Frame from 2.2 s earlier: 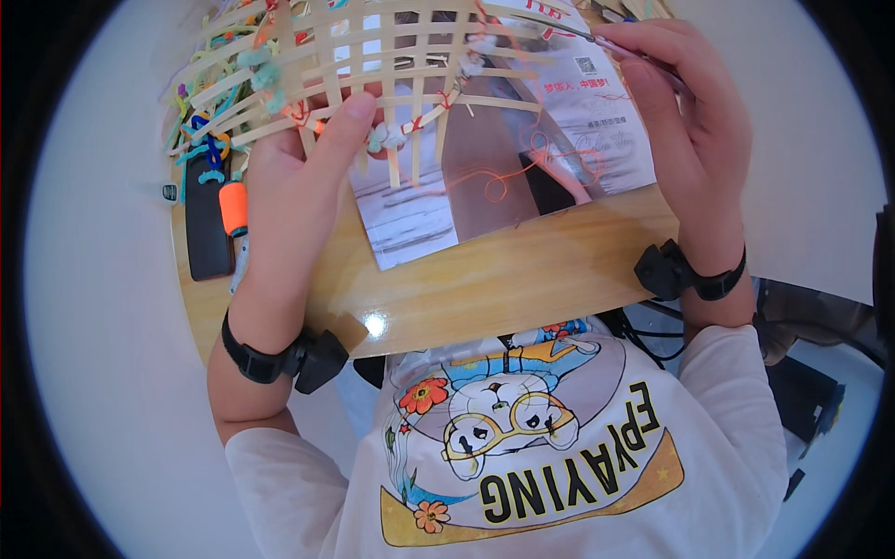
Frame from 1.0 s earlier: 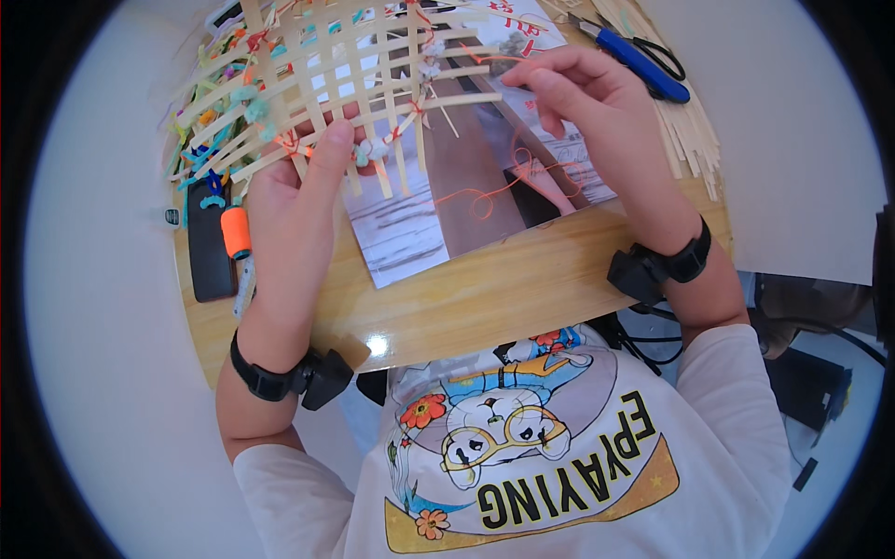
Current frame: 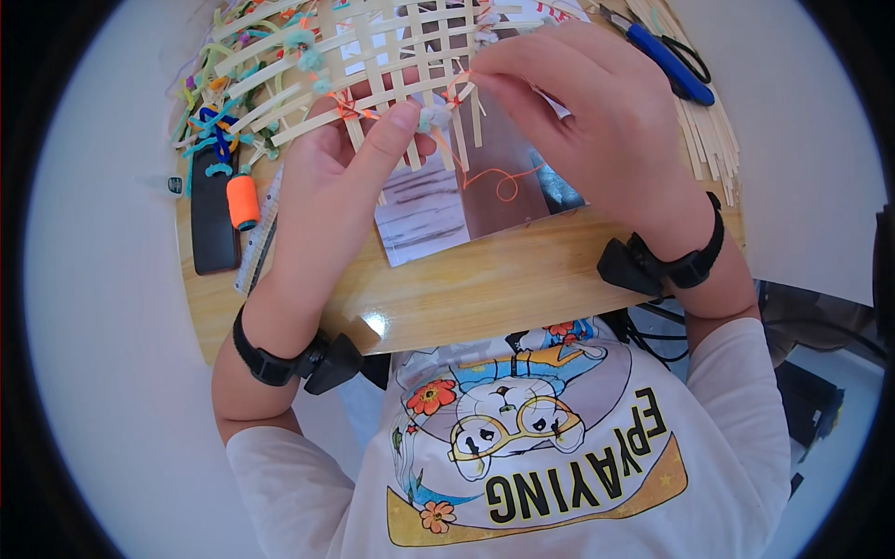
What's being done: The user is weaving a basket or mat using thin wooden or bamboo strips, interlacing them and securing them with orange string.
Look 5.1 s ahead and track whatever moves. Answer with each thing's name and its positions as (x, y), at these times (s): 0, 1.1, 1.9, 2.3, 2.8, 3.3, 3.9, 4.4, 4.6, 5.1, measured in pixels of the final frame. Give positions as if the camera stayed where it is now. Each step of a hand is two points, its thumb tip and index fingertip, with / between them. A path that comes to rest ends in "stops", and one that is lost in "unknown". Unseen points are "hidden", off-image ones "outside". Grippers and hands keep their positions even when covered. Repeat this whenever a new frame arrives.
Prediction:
woven bamboo basket: (392, 42) (400, 45) (400, 45) (401, 48) (406, 56) (380, 54) (399, 65) (411, 66) (395, 55) (375, 53)
left hand: (408, 107)/(409, 83) (413, 101)/(420, 84) (413, 101)/(417, 82) (414, 110)/(416, 82) (425, 123)/(424, 92) (395, 129)/(386, 87) (399, 140)/(409, 100) (416, 141)/(427, 105) (395, 120)/(401, 83) (369, 99)/(378, 76)
right hand: (497, 77)/(489, 63) (480, 88)/(473, 75) (509, 110)/(496, 96) (510, 121)/(489, 99) (494, 116)/(486, 94) (649, 26)/outside (463, 135)/(451, 123) (482, 123)/(460, 109) (515, 83)/(481, 68) (505, 47)/(486, 60)

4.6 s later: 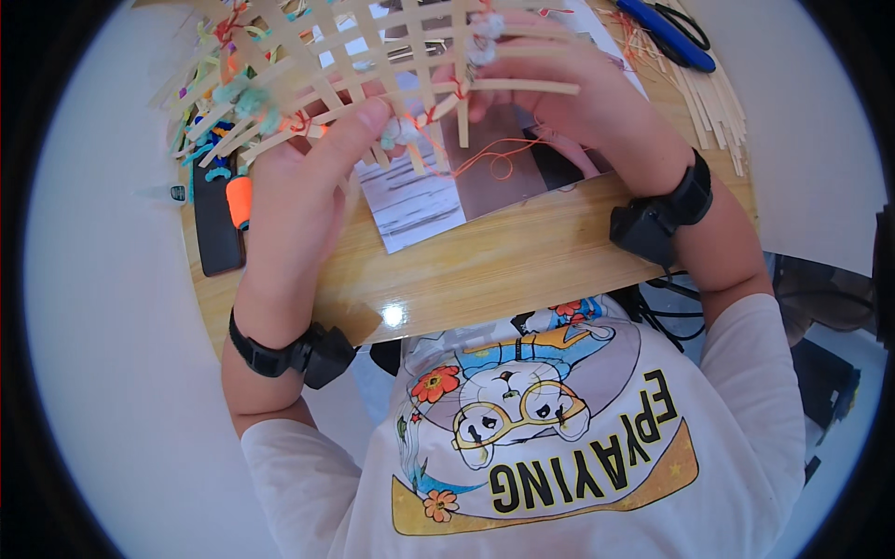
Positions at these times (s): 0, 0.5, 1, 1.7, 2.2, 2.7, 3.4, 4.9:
woven bamboo basket: (366, 45) (346, 46) (374, 50) (375, 55) (325, 40) (314, 35) (301, 38) (313, 41)
orange string: (501, 154) (500, 155) (494, 158) (499, 156) (489, 150) (486, 172) (429, 131) (404, 161)
left hand: (372, 109)/(378, 72) (343, 92)/(355, 68) (366, 95)/(375, 66) (368, 97)/(378, 72) (324, 74)/(334, 57) (318, 79)/(319, 58) (321, 76)/(322, 56) (315, 75)/(331, 57)
right hand: (492, 58)/(457, 48) (482, 24)/(465, 39) (440, 121)/(424, 95) (460, 104)/(435, 90) outside (435, 155)/(416, 130) (432, 174)/(426, 174) (418, 200)/(408, 202)

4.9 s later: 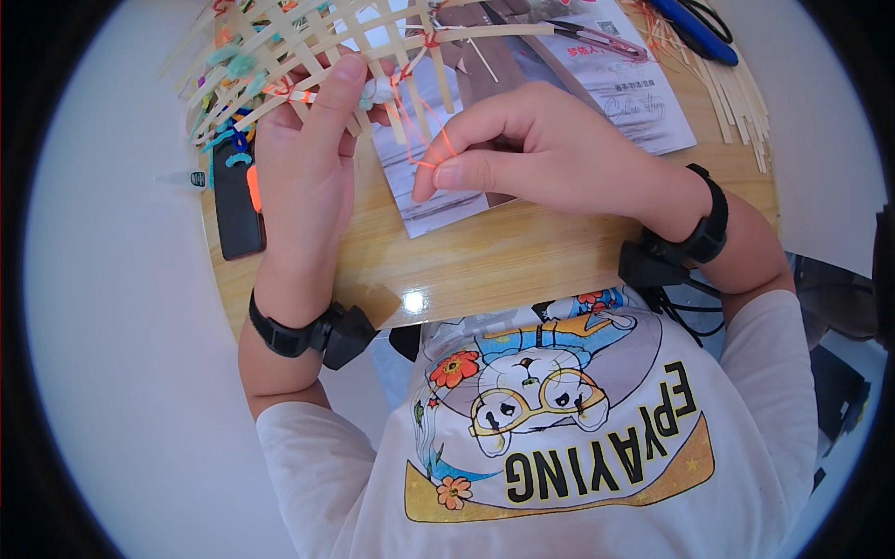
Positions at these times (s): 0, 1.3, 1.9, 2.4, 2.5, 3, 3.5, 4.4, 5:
woven bamboo basket: (333, 28) (320, 27) (318, 25) (313, 24) (311, 24) (319, 18) (305, 24) (379, 23) (413, 41)
orange string: (427, 147) (610, 23) (614, 20) (610, 28) (547, 45) (538, 95) (422, 97) (446, 85) (491, 151)
left hand: (337, 61)/(352, 43) (337, 47)/(345, 43) (336, 45)/(343, 43) (333, 47)/(340, 41) (329, 46)/(336, 40) (337, 53)/(346, 47) (324, 53)/(339, 39) (363, 64)/(391, 64) (403, 120)/(408, 90)

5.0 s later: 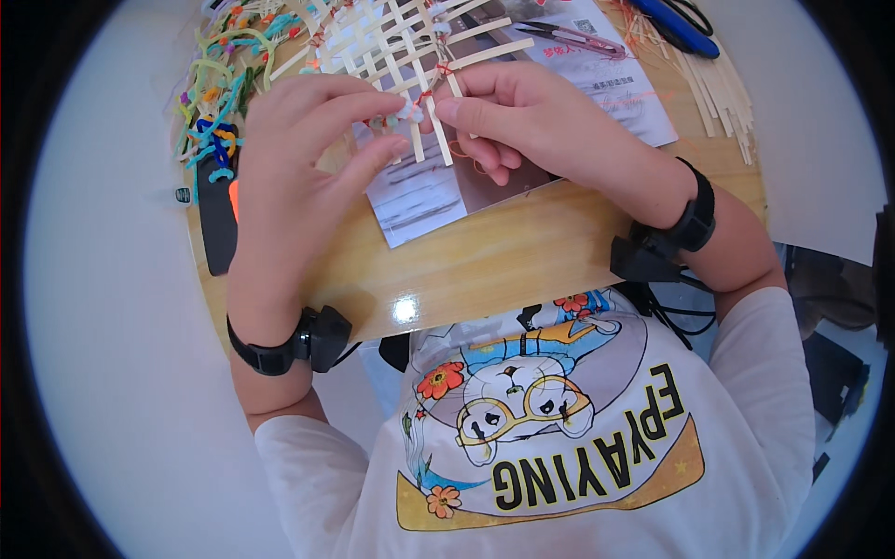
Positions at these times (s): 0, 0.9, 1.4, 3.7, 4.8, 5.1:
woven bamboo basket: (385, 49) (393, 76) (396, 80) (422, 95) stops
orange string: (468, 157) (481, 141) (494, 132) (639, 161) (538, 128) (561, 117)
left hand: (378, 129)/(381, 98) (408, 129)/(399, 116) (406, 136)/(410, 116) (430, 135)/(420, 95) (439, 204)/(429, 198) (413, 218)/(401, 209)
right hand: (437, 109)/(454, 144) (498, 138)/(491, 129) (501, 199)/(495, 184) unknown

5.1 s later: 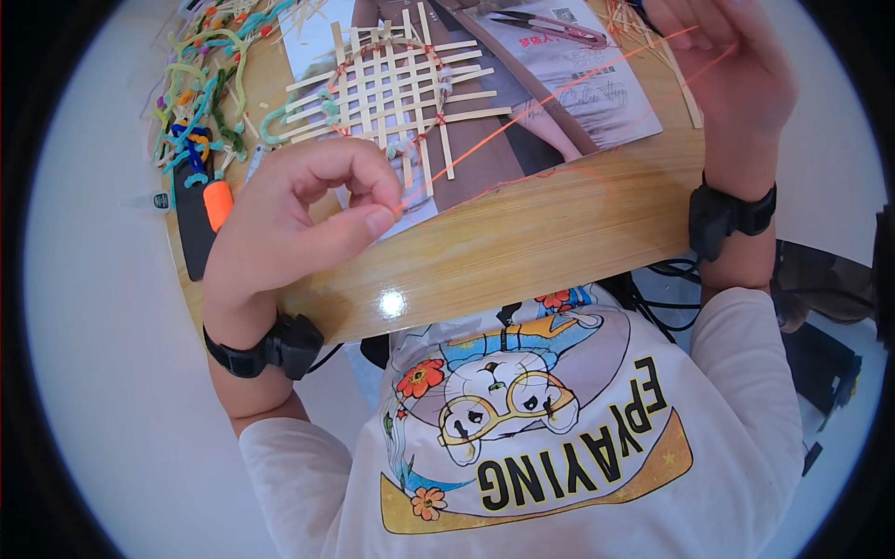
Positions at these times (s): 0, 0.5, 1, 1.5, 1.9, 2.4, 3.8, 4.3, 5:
woven bamboo basket: (389, 92) (389, 92) (389, 92) (388, 89) (386, 86) (325, 56) (354, 27) (347, 33) (243, 40)
orange string: (531, 112) (488, 124) (418, 152) (445, 121) (468, 196) (445, 108) (439, 167) (436, 168) (471, 144)
left hand: (379, 222)/(368, 212) (382, 189)/(381, 176) (392, 166)/(391, 153) (382, 157)/(379, 133) (390, 160)/(394, 145) (342, 127)/(343, 117) (370, 125)/(358, 70) (361, 116)/(345, 77) (294, 94)/(273, 64)
right hand: outside outside (436, 148)/(434, 144) (462, 111)/(457, 105) (452, 117)/(446, 103) (463, 100)/(453, 97) (444, 111)/(428, 104) (445, 123)/(430, 119) (507, 60)/(491, 49)

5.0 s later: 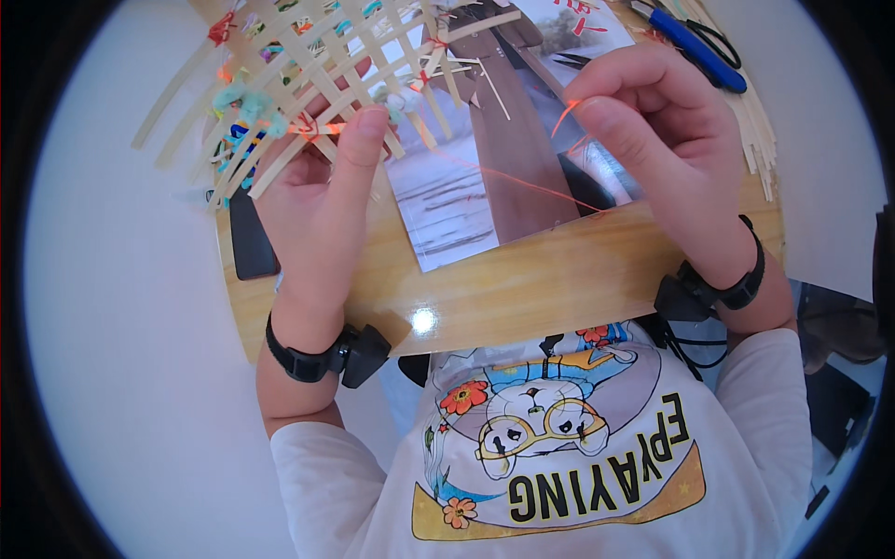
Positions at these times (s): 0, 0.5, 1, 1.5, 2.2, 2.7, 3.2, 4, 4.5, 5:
woven bamboo basket: (329, 56) (324, 66) (323, 66) (354, 67) (379, 68) (392, 81) (374, 97) (336, 118) (376, 114) (297, 82)
orange string: (545, 189) (490, 241) (546, 201) (515, 203) (518, 202) (512, 200) (503, 201) (535, 186) (545, 201) (534, 179)
left hand: (377, 118)/(352, 83) (378, 119)/(355, 85) (383, 132)/(356, 97) (408, 140)/(384, 112) (407, 142)/(399, 94) (437, 147)/(419, 100) (431, 148)/(435, 116) (414, 180)/(383, 114) (442, 183)/(424, 122) (373, 123)/(358, 81)
right hand: (582, 114)/(568, 102) (509, 239)/(504, 233) (573, 106)/(556, 95) (502, 113)/(488, 108) (512, 103)/(496, 90) (502, 132)/(480, 114) (482, 161)/(469, 128) (520, 86)/(492, 69) (505, 162)/(472, 139) outside

